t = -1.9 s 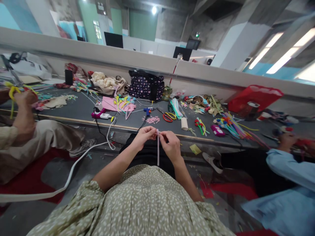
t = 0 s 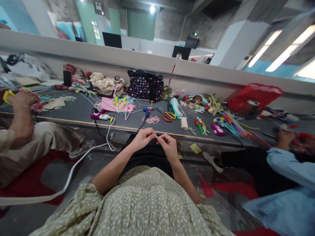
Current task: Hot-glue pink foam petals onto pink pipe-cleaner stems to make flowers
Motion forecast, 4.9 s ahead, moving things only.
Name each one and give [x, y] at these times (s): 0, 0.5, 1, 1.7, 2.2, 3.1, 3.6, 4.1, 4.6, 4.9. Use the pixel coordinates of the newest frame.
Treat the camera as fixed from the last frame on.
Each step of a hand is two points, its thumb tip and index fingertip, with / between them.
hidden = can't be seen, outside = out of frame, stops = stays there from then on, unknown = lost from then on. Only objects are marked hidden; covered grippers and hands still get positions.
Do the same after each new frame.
pink pipe-cleaner stem: [157, 138] [156, 138] [158, 139] [157, 140] [156, 139] [157, 140] [158, 140] [162, 147] [157, 139] [157, 139]
left hand: [157, 135]/[155, 139] [156, 134]/[154, 141] [157, 138]/[156, 142] [156, 138]/[154, 142] [156, 135]/[153, 141] [157, 138]/[154, 143] [157, 138]/[153, 142] [158, 141]/[156, 145] [155, 136]/[153, 141] [156, 137]/[153, 141]
right hand: [158, 138]/[158, 141] [158, 140]/[156, 143] [158, 139]/[159, 143] [157, 141]/[158, 144] [157, 141]/[157, 144] [159, 142]/[158, 144] [159, 142]/[159, 145] [157, 145]/[159, 147] [157, 140]/[157, 141] [158, 140]/[157, 141]

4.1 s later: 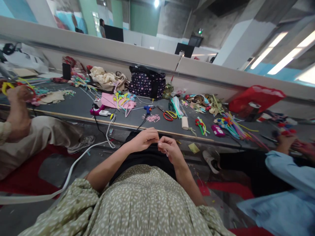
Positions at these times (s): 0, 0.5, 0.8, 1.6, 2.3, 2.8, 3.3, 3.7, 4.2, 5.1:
pink pipe-cleaner stem: [163, 147] [158, 138] [158, 138] [159, 139] [158, 138] [158, 139] [158, 138] [158, 132] [154, 131] [145, 129]
left hand: [159, 141]/[157, 144] [157, 135]/[154, 140] [157, 135]/[154, 140] [158, 137]/[156, 141] [157, 136]/[156, 140] [157, 137]/[156, 142] [158, 139]/[156, 142] [150, 126]/[152, 128] [148, 123]/[150, 124] [142, 112]/[141, 115]
right hand: [158, 144]/[160, 146] [158, 139]/[158, 140] [159, 139]/[158, 140] [160, 140]/[159, 142] [159, 140]/[159, 141] [159, 140]/[159, 142] [160, 140]/[160, 142] [159, 135]/[158, 138] [155, 135]/[152, 140] [156, 144]/[154, 144]

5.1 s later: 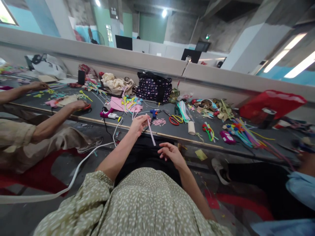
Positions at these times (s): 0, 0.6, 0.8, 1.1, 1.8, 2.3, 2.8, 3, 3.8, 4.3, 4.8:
pink pipe-cleaner stem: [151, 132] [158, 139] [156, 132] [153, 128] [155, 130] [153, 124] [150, 115] [151, 113] [155, 107] [157, 107] [153, 106]
left hand: [149, 116]/[148, 118] [157, 121]/[156, 124] [155, 118]/[153, 121] [152, 113]/[150, 115] [156, 116]/[155, 119] [152, 112]/[151, 114] [150, 104]/[148, 107] [152, 103]/[151, 107] [156, 98]/[155, 101] [158, 100]/[156, 103] [152, 97]/[152, 100]
right hand: [162, 148]/[160, 147] [157, 132]/[156, 134] [157, 135]/[157, 136] [156, 147]/[157, 150] [153, 129]/[152, 132] [157, 131]/[155, 133] [157, 115]/[155, 116] [150, 110]/[150, 114] [160, 106]/[159, 110] [157, 109]/[157, 113] [154, 114]/[156, 119]

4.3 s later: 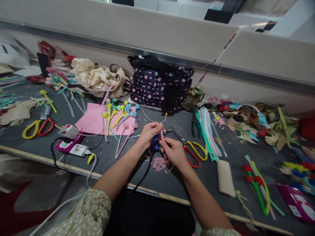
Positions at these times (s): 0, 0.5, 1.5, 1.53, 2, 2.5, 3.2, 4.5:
pink pipe-cleaner stem: [162, 138] [154, 135] [158, 140] [157, 140] [151, 133] [146, 130] stops
pile of pink foam petals: [161, 163] [161, 163] [161, 163] [161, 163] [161, 163] [161, 163] [157, 164] [168, 155]
left hand: [163, 124]/[160, 128] [153, 117]/[153, 121] [162, 124]/[163, 126] [161, 124]/[162, 126] [152, 116]/[155, 120] [146, 113]/[149, 117] stops
right hand: [161, 142]/[160, 148] [155, 156]/[158, 164] [165, 141]/[164, 145] [167, 140]/[166, 143] [165, 148]/[164, 150] [156, 149]/[160, 148] [152, 158]/[150, 152] [170, 162]/[165, 159]

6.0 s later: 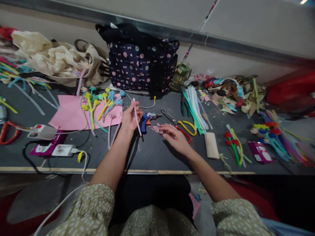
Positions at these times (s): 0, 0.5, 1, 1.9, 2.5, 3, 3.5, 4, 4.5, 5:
pink pipe-cleaner stem: [136, 117] [137, 118] [137, 118] [140, 119] [140, 120] [141, 119] [124, 114] [106, 112] [89, 103] [108, 141]
blue hot glue gun: [147, 119] [147, 119] [147, 119] [147, 119] [147, 119] [146, 121] [143, 118] [144, 119] [163, 109] [184, 113]
left hand: [133, 101]/[137, 103] [135, 102]/[138, 104] [135, 102]/[138, 104] [140, 103]/[143, 105] [141, 104]/[143, 106] [143, 106]/[143, 106] [117, 97]/[118, 101] [92, 96]/[99, 100] [68, 84]/[77, 90] [113, 119]/[114, 121]
right hand: [163, 134]/[158, 129] [156, 134]/[153, 128] [178, 135]/[173, 127] [170, 127]/[166, 126] [151, 129]/[152, 125] [150, 124]/[149, 121] [137, 124]/[143, 115] [142, 127]/[146, 117] [162, 118]/[162, 110] [181, 123]/[178, 118]

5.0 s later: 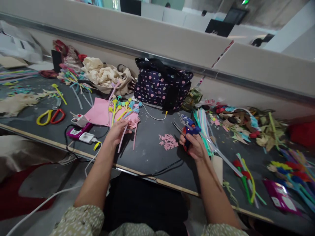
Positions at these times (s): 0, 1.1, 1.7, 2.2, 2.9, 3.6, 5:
pink pipe-cleaner stem: [123, 136] hidden [152, 128] [160, 132] [166, 137] stops
blue hot glue gun: [190, 128] [191, 134] [191, 134] [188, 132] [186, 136] stops
left hand: [131, 120]/[131, 122] [133, 135]/[130, 138] [157, 117]/[154, 120] [166, 122]/[165, 123] [171, 125]/[169, 128] stops
right hand: [186, 135]/[184, 131] [182, 137]/[182, 135] [183, 137]/[183, 136] [181, 135]/[182, 136] [177, 138]/[174, 143] stops

